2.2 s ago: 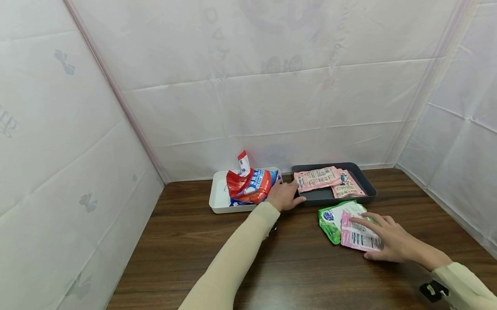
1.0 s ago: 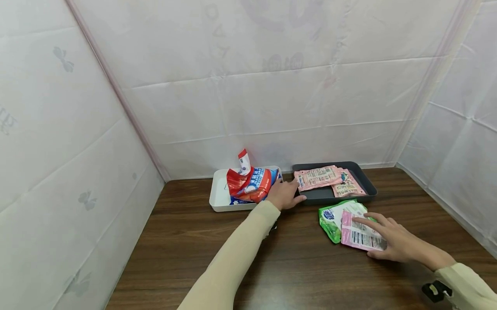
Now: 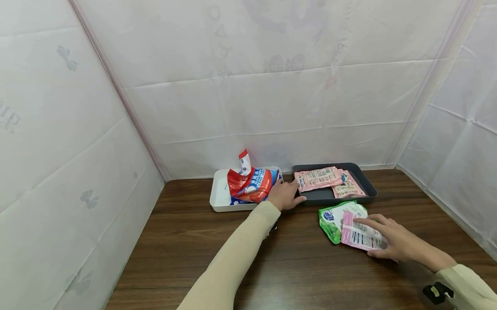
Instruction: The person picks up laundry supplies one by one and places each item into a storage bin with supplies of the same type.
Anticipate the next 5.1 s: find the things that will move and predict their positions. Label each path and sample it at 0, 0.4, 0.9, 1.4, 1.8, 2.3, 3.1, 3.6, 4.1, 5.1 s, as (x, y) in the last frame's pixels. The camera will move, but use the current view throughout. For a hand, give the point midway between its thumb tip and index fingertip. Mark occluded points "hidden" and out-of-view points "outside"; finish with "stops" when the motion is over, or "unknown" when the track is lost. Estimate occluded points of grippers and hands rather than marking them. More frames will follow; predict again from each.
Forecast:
pink refill pouch with white label: (369, 236) (370, 235) (369, 235) (371, 235) (371, 234) (371, 231) (368, 220) (361, 209) (357, 201) (349, 189)
right hand: (355, 238) (355, 238) (356, 238) (357, 238) (358, 237) (359, 233) (356, 221) (349, 210) (347, 204) (345, 200)

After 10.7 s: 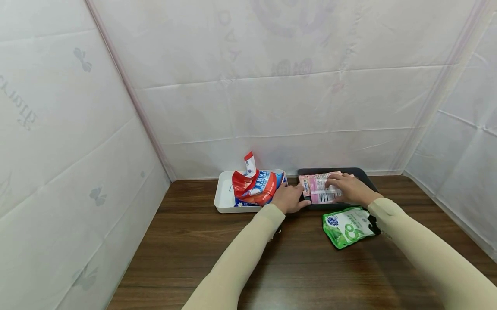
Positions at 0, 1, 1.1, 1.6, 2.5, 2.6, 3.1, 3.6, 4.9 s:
right hand: (324, 196) (320, 192) (320, 191) (321, 189) (323, 193) (323, 194) (326, 199) (331, 207) (335, 216)

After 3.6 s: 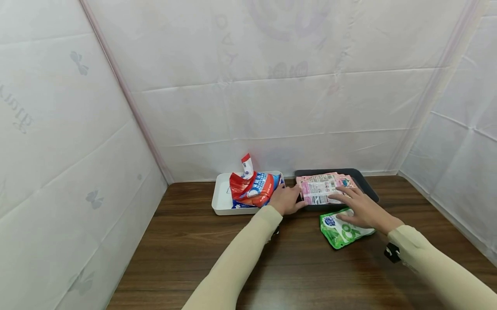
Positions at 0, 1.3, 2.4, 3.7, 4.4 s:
right hand: (328, 207) (332, 217) (336, 220) (343, 232) (345, 235)

